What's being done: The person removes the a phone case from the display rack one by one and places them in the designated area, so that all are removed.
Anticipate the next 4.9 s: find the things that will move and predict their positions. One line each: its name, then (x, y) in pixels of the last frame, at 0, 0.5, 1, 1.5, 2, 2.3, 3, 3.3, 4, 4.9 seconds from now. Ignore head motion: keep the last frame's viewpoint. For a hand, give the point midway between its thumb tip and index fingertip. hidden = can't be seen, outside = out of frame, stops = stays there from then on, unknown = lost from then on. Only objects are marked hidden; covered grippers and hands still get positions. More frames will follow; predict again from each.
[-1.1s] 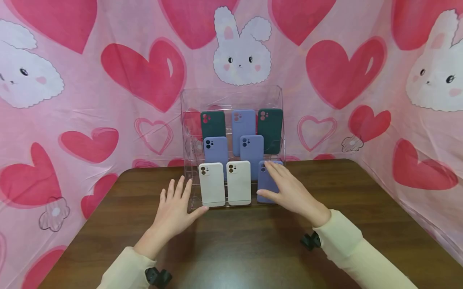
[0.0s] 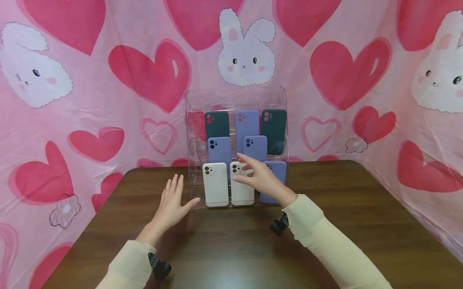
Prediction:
white phone case: (216, 185) (216, 185) (216, 185) (215, 185) (215, 187) (215, 188) (213, 185) (211, 197) (208, 225) (206, 247)
right hand: (234, 167) (225, 170) (219, 169) (219, 168) (219, 171) (220, 172) (219, 170) (218, 179) (215, 201) (211, 221)

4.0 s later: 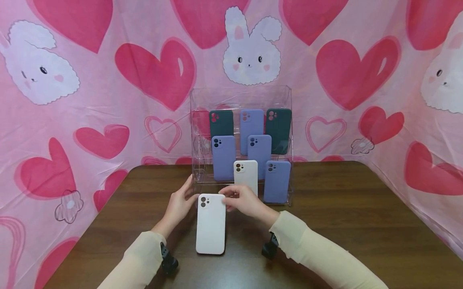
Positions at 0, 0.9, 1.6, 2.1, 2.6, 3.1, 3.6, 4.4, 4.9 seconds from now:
white phone case: (211, 223) (209, 245) (209, 249) stops
right hand: (219, 200) (214, 220) (216, 225) (216, 224) (218, 210) (231, 186) (247, 167) (253, 164) (253, 165)

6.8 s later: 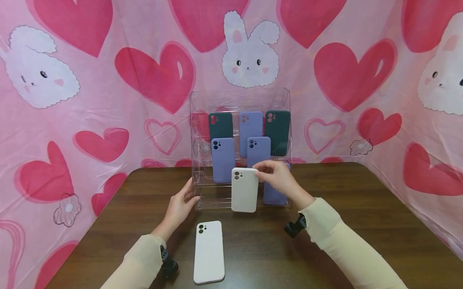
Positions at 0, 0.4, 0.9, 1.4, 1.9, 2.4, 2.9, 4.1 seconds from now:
white phone case: (245, 190) (244, 205) (244, 224) (242, 236) (242, 244) stops
right hand: (254, 173) (253, 183) (252, 199) (248, 211) (245, 219) (244, 222) (243, 222) (254, 190)

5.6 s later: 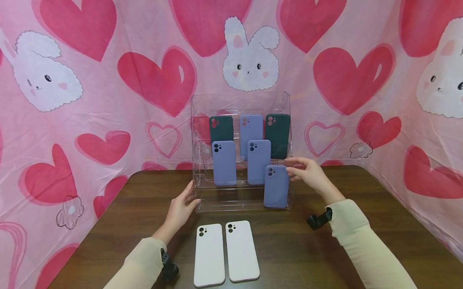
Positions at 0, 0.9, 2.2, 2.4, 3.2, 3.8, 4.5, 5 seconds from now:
purple phone case: (276, 186) (276, 188) (271, 183) (271, 186) (272, 212) (274, 236) (273, 245) (274, 247)
right hand: (287, 165) (287, 172) (284, 168) (283, 171) (284, 190) (281, 211) (275, 219) (273, 222)

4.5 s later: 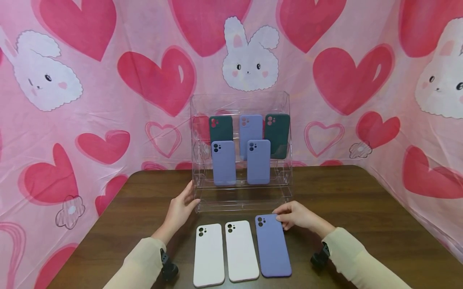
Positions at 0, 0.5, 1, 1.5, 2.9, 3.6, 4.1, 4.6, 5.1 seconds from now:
right hand: (275, 219) (272, 222) (273, 224) (274, 225) (278, 189) (279, 157) (275, 145) (270, 141) (267, 143)

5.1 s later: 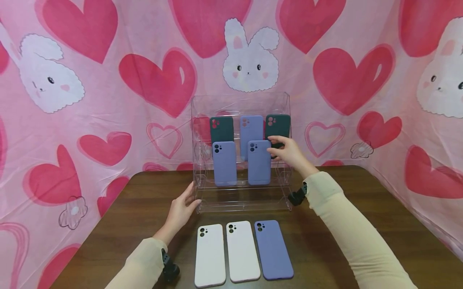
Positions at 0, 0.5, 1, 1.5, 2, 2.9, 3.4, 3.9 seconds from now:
lavender phone case: (259, 162) (259, 163) (260, 164) (261, 164) (265, 163) (281, 194) (292, 207) (300, 218)
right hand: (268, 143) (268, 144) (269, 147) (272, 146) (277, 145) (293, 173) (303, 183) (308, 194)

